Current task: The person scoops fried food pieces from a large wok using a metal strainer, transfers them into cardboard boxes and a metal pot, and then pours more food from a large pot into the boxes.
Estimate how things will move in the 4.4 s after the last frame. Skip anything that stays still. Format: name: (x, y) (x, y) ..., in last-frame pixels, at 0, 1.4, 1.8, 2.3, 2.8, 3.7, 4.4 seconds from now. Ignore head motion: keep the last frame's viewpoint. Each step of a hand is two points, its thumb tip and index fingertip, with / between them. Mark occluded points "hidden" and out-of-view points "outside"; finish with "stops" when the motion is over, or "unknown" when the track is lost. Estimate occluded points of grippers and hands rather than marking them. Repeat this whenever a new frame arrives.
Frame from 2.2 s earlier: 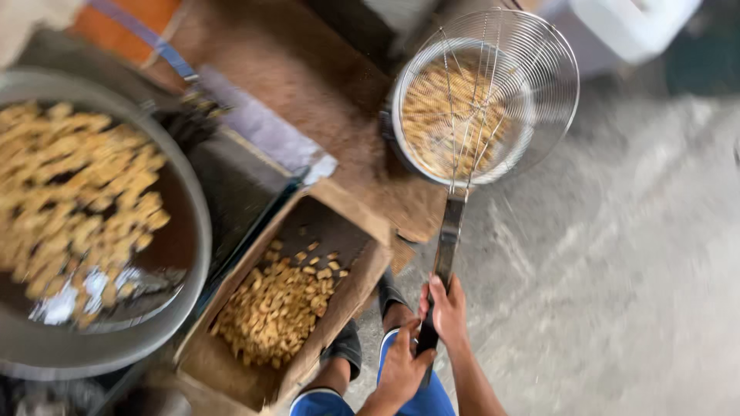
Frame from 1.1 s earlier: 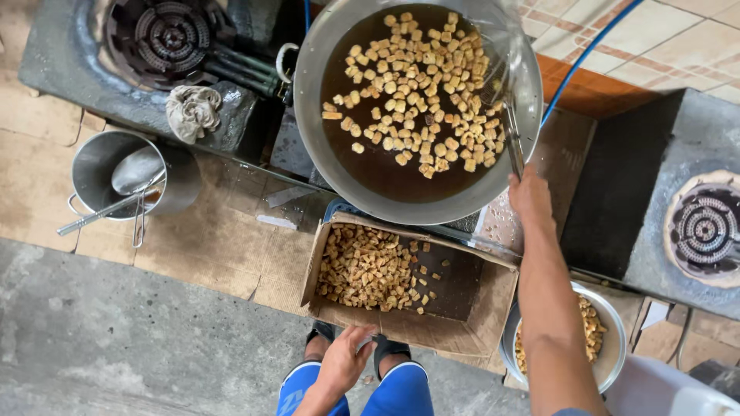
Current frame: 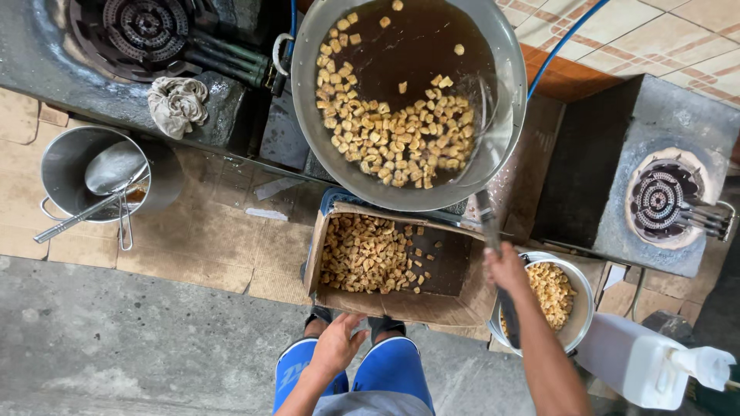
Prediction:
long-handled wire strainer: (476, 168) (380, 188) (388, 190) (391, 186) (391, 190) (392, 194) (411, 204)
left hand: (366, 333)/(365, 316) (362, 331)/(347, 326) (360, 333)/(345, 324) (363, 328)/(349, 319) (358, 335)/(344, 327) stops
right hand: (487, 251)/(488, 254) (354, 275)/(355, 280) (354, 275)/(353, 284) (361, 268)/(360, 277) (357, 276)/(355, 283) (358, 278)/(356, 283) (372, 287)/(370, 290)

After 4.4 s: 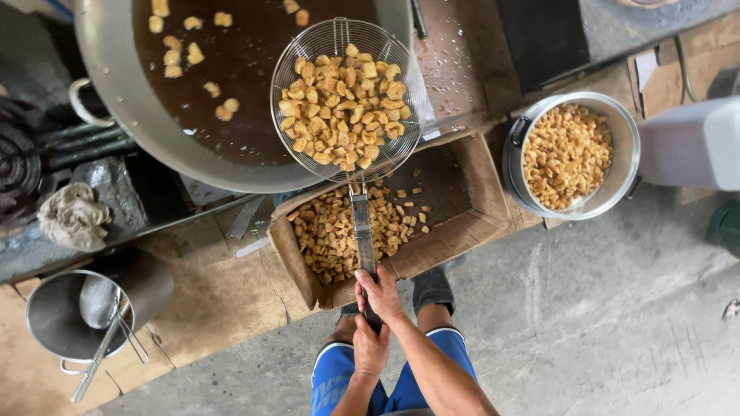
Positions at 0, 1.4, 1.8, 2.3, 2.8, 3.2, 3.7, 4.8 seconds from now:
long-handled wire strainer: (353, 164) (561, 240) (573, 247) (583, 251) (584, 236) (478, 156) outside outside
left hand: (385, 323)/(368, 318) (488, 332)/(478, 317) (507, 327)/(502, 314) (505, 334)/(499, 330) (494, 345)/(482, 323) (445, 340)/(422, 318) (382, 312)/(372, 296) (323, 207)/(285, 179)
right hand: (358, 272)/(359, 275) (514, 287)/(509, 291) (517, 291)/(519, 296) (526, 299)/(539, 299) (526, 298)/(518, 296) (448, 278)/(445, 282) (459, 138)/(470, 123) (460, 15)/(471, 1)

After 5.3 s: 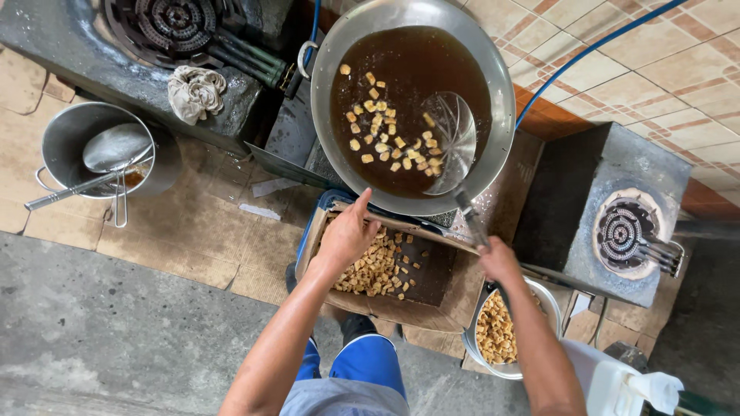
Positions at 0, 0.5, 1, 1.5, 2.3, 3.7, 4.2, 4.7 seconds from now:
long-handled wire strainer: (453, 179) (394, 140) (411, 113) (434, 185) (422, 207) (427, 134) (389, 197) (392, 217)
left hand: (375, 224)/(363, 186) (339, 244)/(326, 212) (335, 258)/(328, 225) (376, 276)/(375, 247) (399, 288)/(394, 265) (353, 282)/(344, 256) (365, 282)/(362, 256) (362, 281)/(361, 255)
right hand: (480, 246)/(483, 245) (396, 208)/(394, 214) (400, 187)/(397, 197) (419, 269)/(415, 283) (418, 293)/(416, 305) (414, 195)/(413, 207) (379, 281)/(378, 294) (373, 298)/(370, 310)

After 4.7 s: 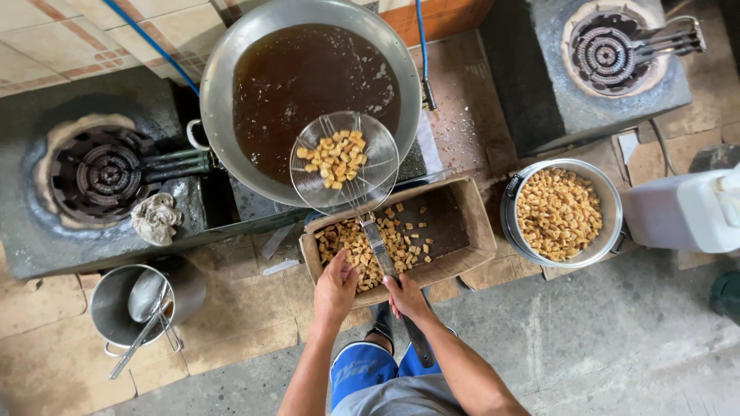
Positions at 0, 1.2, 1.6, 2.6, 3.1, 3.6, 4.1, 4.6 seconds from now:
long-handled wire strainer: (360, 202) (447, 225) (591, 268) (614, 286) (626, 269) (438, 206) (234, 317) (146, 363)
left hand: (357, 270)/(344, 250) (478, 310)/(476, 291) (569, 347)/(571, 328) (590, 346)/(591, 336) (594, 341)/(586, 321) (458, 315)/(450, 297) (326, 377)/(314, 366) (226, 377)/(221, 373)
right hand: (385, 278)/(391, 289) (452, 318)/(445, 327) (544, 339)/(543, 344) (567, 345)/(583, 346) (570, 337)/(567, 341) (450, 311)/(450, 307) (330, 362)/(328, 355) (231, 374)/(235, 366)

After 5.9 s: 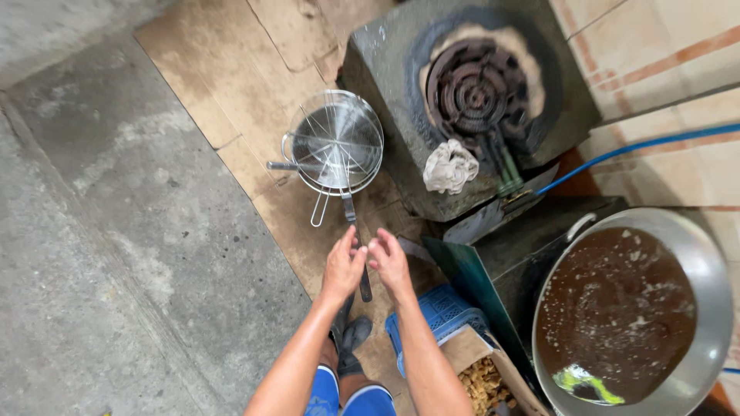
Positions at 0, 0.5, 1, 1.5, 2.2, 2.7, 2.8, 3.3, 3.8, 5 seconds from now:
cardboard box partly filled with fried pieces: (486, 381) (486, 381) (486, 381) (486, 381) (486, 381) (486, 381) (486, 381) (486, 381) (486, 381) (425, 396)
empty cardboard box: hidden outside outside outside (279, 41) (381, 226) (395, 261) (375, 331) (450, 101) (452, 70)
left hand: (364, 249)/(352, 227) (288, 212)/(267, 190) (145, 6)/outside outside (228, 115)/(233, 121) (273, 247)/(284, 239) (274, 262)/(285, 258) (313, 262)/(334, 266) (378, 54)/(388, 47) (440, 342)/(441, 337)
right hand: (374, 244)/(380, 231) (312, 175)/(320, 160) outside outside (320, 196)/(325, 189) (327, 393)/(355, 400) outside outside (453, 186)/(457, 184) (363, 404)/(360, 397)

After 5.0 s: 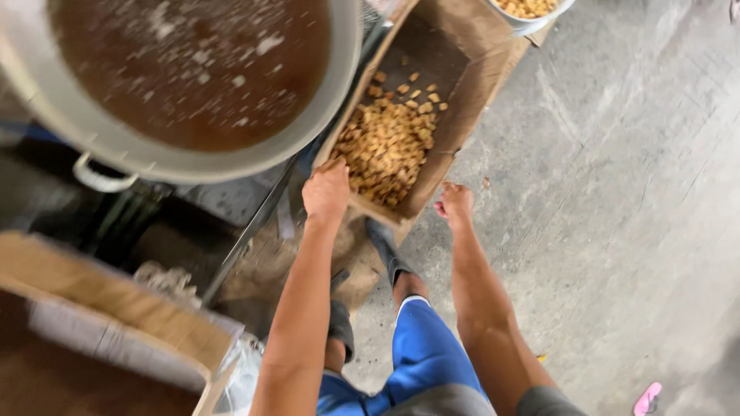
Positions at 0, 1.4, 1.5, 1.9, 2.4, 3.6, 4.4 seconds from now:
cardboard box partly filled with fried pieces: (414, 113) (390, 176) (377, 196) (286, 341) outside outside outside
empty cardboard box: (98, 341) (98, 341) (98, 341) (98, 341) (98, 341) (98, 341) outside
left hand: (347, 171)/(342, 167) (346, 306)/(341, 301) (345, 338)/(342, 332) outside outside outside outside
right hand: (445, 184)/(441, 185) (439, 236)/(439, 225) (434, 252)/(439, 239) (387, 359)/(398, 326) outside outside outside

